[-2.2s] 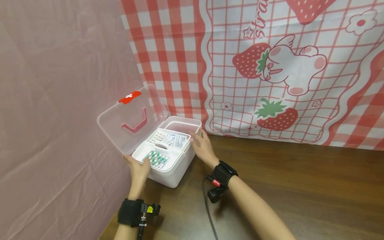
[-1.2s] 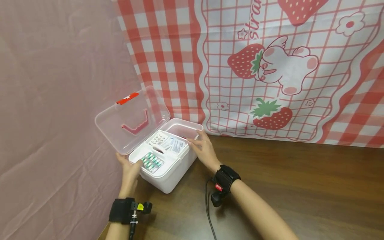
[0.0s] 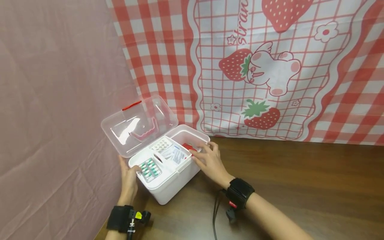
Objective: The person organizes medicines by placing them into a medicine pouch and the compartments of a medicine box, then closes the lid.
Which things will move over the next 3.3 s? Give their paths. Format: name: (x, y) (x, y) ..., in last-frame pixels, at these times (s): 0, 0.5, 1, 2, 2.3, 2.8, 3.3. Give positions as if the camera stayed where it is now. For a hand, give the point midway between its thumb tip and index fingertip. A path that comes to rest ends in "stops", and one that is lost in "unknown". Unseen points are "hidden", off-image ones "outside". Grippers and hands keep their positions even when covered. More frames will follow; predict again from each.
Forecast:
white medicine box with clear lid and red latch: (166, 161) (172, 165) (177, 170) (190, 178) (196, 181) (208, 185) (224, 190)
left hand: (136, 158) (140, 162) (146, 165) (153, 167) (158, 167) (169, 164) (183, 161)
right hand: (194, 154) (200, 161) (206, 168) (237, 162) (242, 163) (254, 168) (271, 171)

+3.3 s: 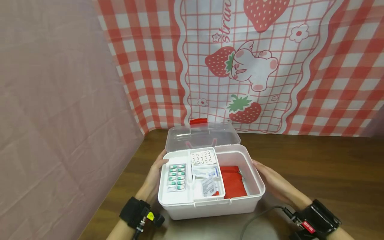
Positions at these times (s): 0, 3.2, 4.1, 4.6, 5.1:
white medicine box with clear lid and red latch: (210, 179) (237, 176) stops
left hand: (171, 154) (201, 137) (197, 128) (193, 125) (192, 132)
right hand: (252, 161) (280, 143) (287, 137) (295, 134) (299, 139)

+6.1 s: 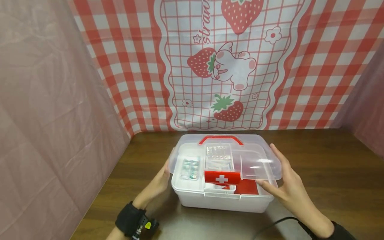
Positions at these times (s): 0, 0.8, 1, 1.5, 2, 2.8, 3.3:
white medicine box with clear lid and red latch: (223, 173) (221, 174) (222, 174) (222, 174) (222, 174) (223, 173) (231, 164)
left hand: (175, 156) (176, 161) (177, 165) (178, 170) (177, 173) (189, 175) (195, 168)
right hand: (266, 164) (251, 172) (250, 178) (249, 183) (250, 185) (257, 182) (268, 176)

